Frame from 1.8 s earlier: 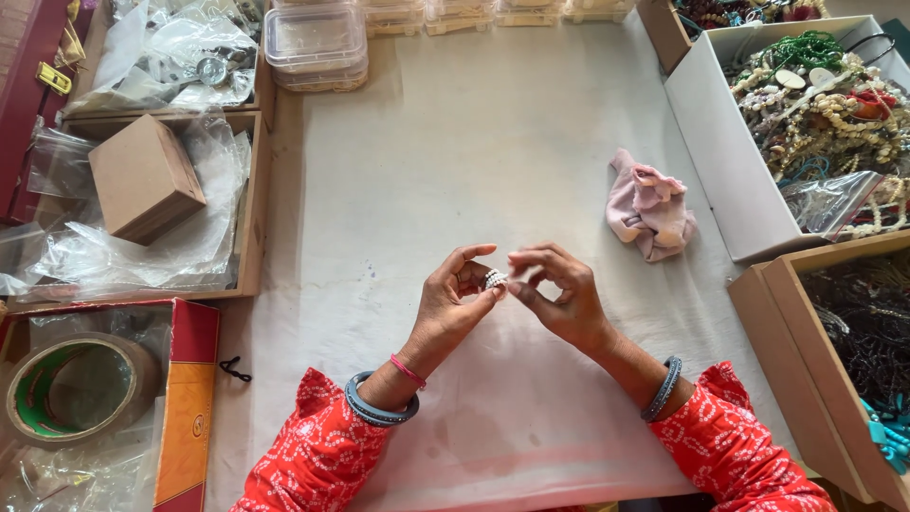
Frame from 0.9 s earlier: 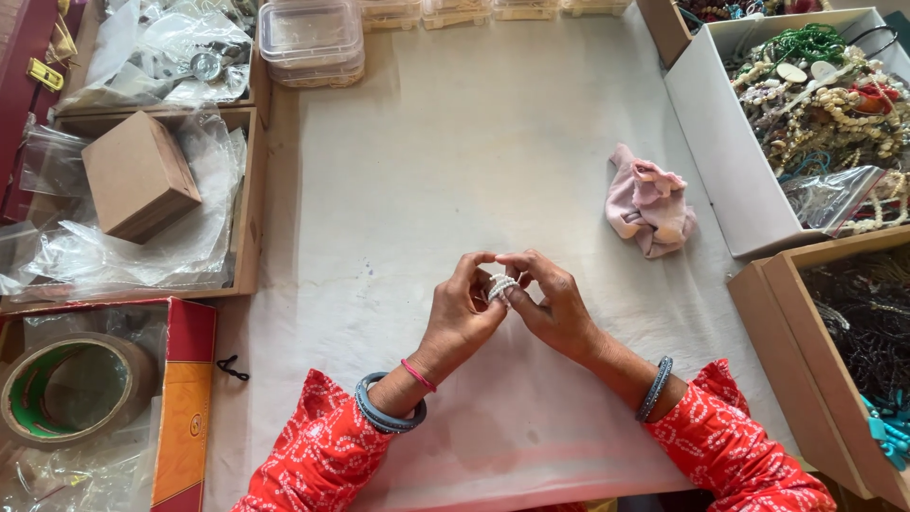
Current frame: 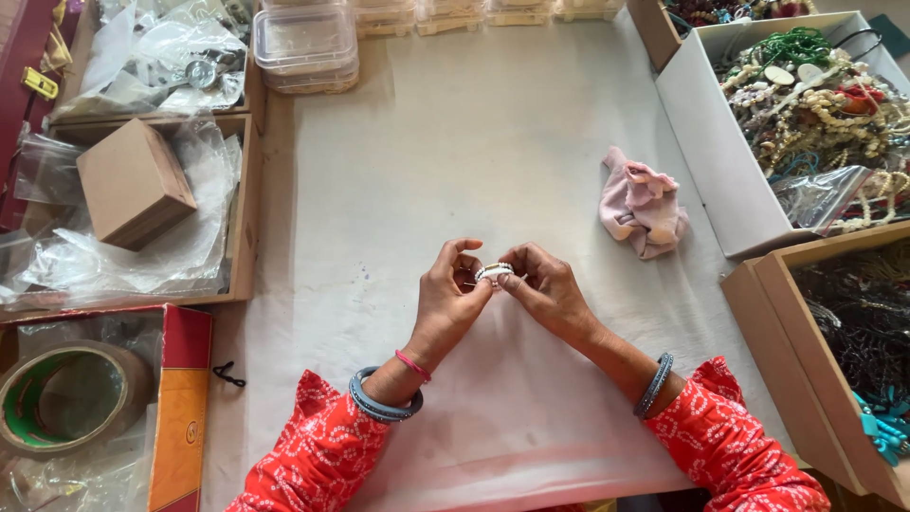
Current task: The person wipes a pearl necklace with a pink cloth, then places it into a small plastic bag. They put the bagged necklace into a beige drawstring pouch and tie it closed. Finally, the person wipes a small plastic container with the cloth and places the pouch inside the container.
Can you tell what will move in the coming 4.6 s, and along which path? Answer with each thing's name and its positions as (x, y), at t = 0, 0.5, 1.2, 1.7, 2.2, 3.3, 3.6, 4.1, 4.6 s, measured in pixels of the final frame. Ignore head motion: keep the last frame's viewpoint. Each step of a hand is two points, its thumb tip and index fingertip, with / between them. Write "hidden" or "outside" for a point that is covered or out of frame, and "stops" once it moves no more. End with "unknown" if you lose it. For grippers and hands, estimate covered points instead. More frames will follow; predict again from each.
white pearl necklace: (493, 273) (505, 251) (501, 250) (491, 247) stops
left hand: (488, 279)/(479, 244) (504, 247)/(494, 228) (502, 265)/(497, 235) (463, 306)/(459, 273) (338, 464)/(325, 428) outside outside outside outside
right hand: (502, 276)/(501, 271) (514, 251)/(525, 237) (521, 258)/(522, 244) (519, 260)/(519, 239) (513, 252)/(509, 239) (503, 266)/(506, 261) (504, 273)/(504, 264) stops

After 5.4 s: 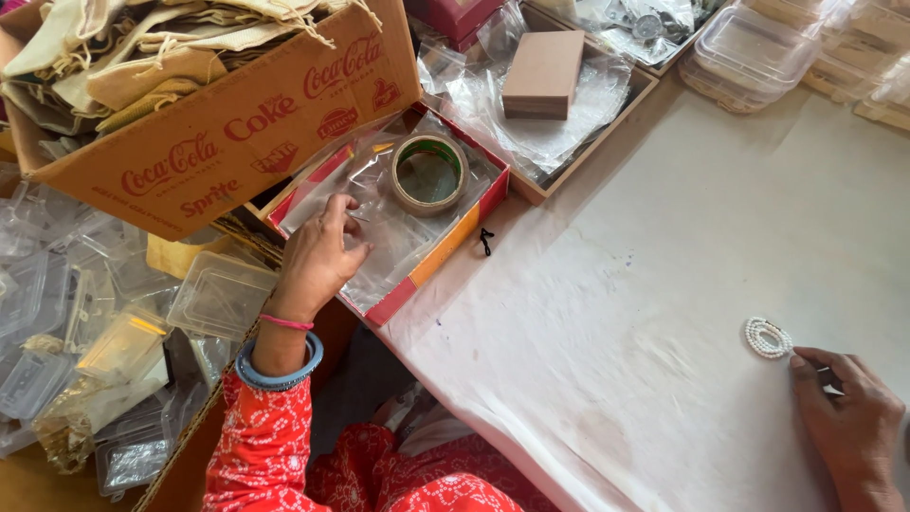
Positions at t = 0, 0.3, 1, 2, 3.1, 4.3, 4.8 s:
small clear zip bag: hidden (366, 218) (750, 267) (780, 325) (777, 329) (779, 348) (777, 351)
left hand: (371, 243)/(353, 205) (352, 212)/(345, 200) (724, 253)/(718, 251) (781, 359)/(812, 286) (795, 361)/(798, 288) (789, 375)/(817, 322) (782, 380)/(807, 327)
right hand: (801, 358)/(804, 354) (801, 362)/(805, 355) (771, 335)/(755, 324) (785, 335)/(783, 344) (801, 334)/(785, 336) (771, 340)/(780, 341) (774, 352)/(787, 345)

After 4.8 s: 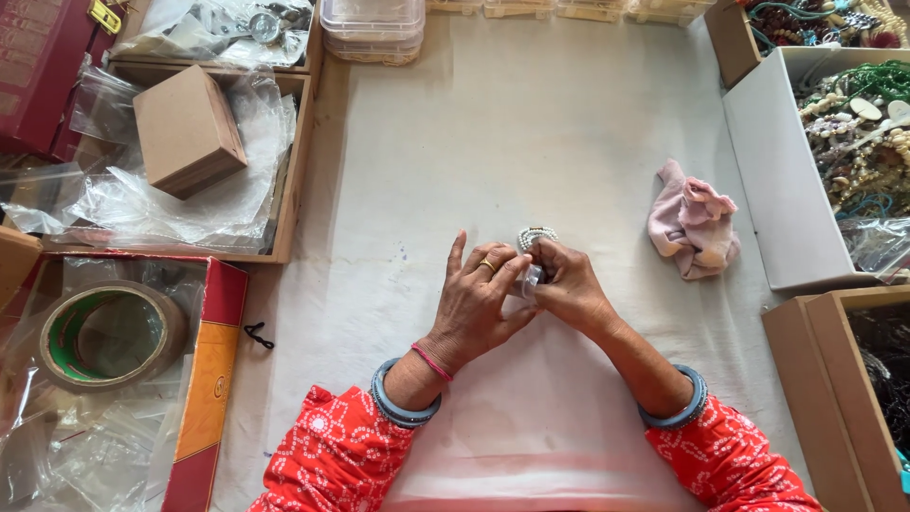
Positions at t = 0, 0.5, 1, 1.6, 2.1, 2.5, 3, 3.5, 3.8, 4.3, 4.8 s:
white pearl necklace: (537, 239) (537, 239) (533, 248) (553, 234) (519, 251) (519, 257) (526, 266) (529, 261) (509, 261) (508, 262) (501, 264)
small clear zip bag: (523, 284) (493, 264) (498, 266) stops
left hand: (538, 309)/(527, 257) (523, 279)/(490, 235) (525, 284)/(495, 239) (524, 285)/(494, 236) (526, 286)/(497, 238) (528, 288)/(497, 236) (530, 292)/(501, 242) (531, 292)/(504, 244) (531, 293)/(502, 242) (529, 291)/(500, 242) (528, 286)/(497, 238)
right hand: (524, 281)/(528, 271) (555, 231)/(560, 219) (541, 243)/(552, 238) (558, 232)/(560, 221) (530, 245)/(527, 236) (534, 250)/(529, 238) (534, 258)/(530, 247) (534, 254)/(535, 244) (522, 254)/(519, 244) stops

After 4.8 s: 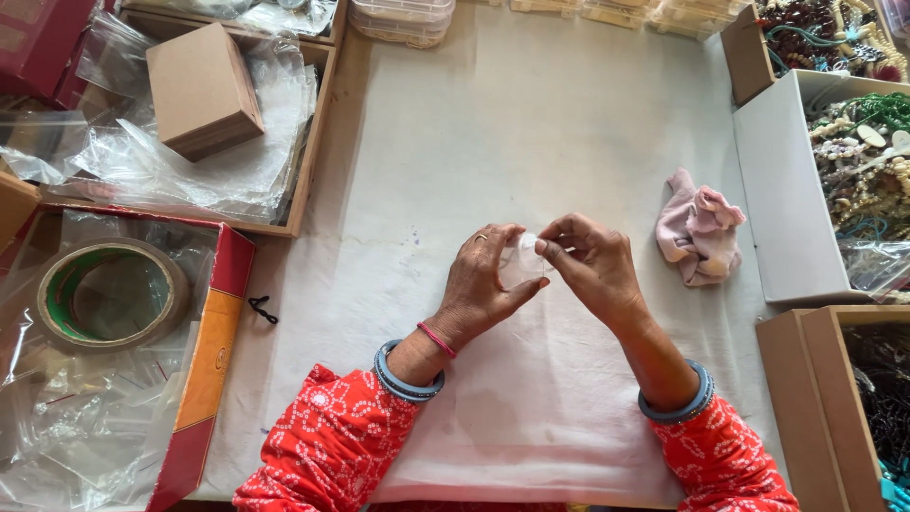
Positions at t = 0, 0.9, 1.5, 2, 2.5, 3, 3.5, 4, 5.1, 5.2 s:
left hand: (548, 280)/(521, 230) (547, 276)/(519, 214) (525, 256)/(528, 214) (514, 246)/(527, 242) (504, 234)/(521, 212) (510, 238)/(524, 235) (509, 251)/(516, 248) (508, 241)/(518, 241) (510, 242)/(516, 234) (516, 253)/(518, 237)
right hand: (539, 244)/(543, 238) (534, 253)/(530, 236) (545, 239)/(546, 237) (550, 229)/(546, 221) (540, 245)/(541, 238) (549, 226)/(545, 226) (527, 247)/(524, 245) (539, 235)/(535, 231) stops

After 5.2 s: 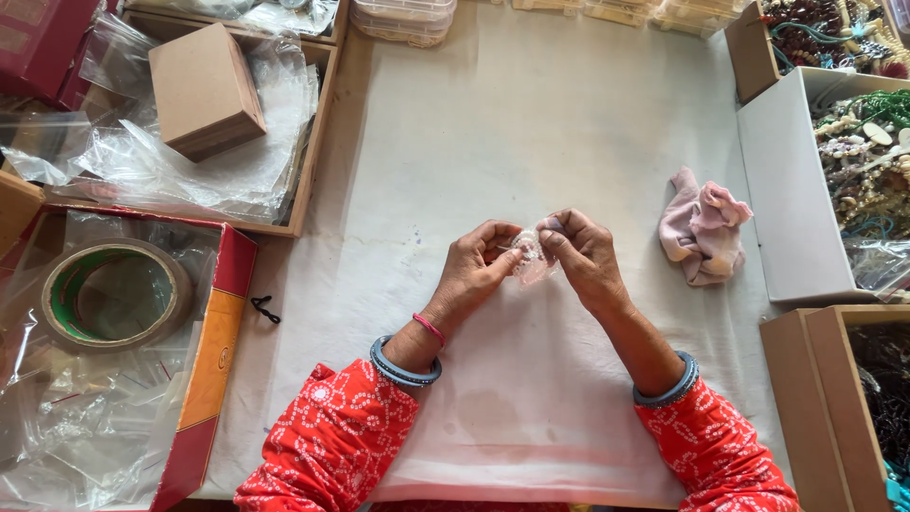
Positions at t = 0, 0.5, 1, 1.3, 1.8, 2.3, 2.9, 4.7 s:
white pearl necklace: (528, 257) (524, 263) (513, 254) (516, 245) (539, 220) stops
small clear zip bag: (530, 256) (528, 259) (520, 250) (522, 242) (554, 229) (547, 220) stops
left hand: (520, 251)/(522, 235) (514, 244)/(518, 230) (504, 236)/(507, 219) (496, 231)/(499, 209) (525, 267)/(530, 234) (530, 276)/(535, 240) (521, 279)/(518, 250) unknown
right hand: (547, 232)/(542, 232) (537, 235)/(537, 243) (538, 243)/(532, 239) (542, 234)/(538, 229) (591, 221)/(591, 193) (583, 232)/(576, 212) (560, 221)/(570, 184) (554, 239)/(561, 210)

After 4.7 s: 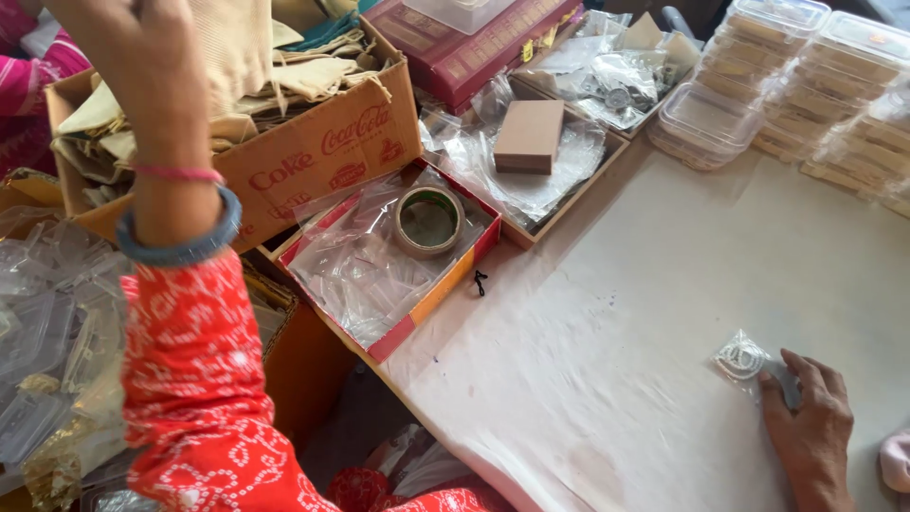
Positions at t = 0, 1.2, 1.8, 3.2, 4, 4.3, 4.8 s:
right hand: (765, 374)/(787, 352) (722, 361)/(711, 348) (735, 356)/(728, 347) (722, 364)/(733, 354) (715, 368)/(757, 335) (711, 376)/(747, 328) (797, 363)/(825, 353)

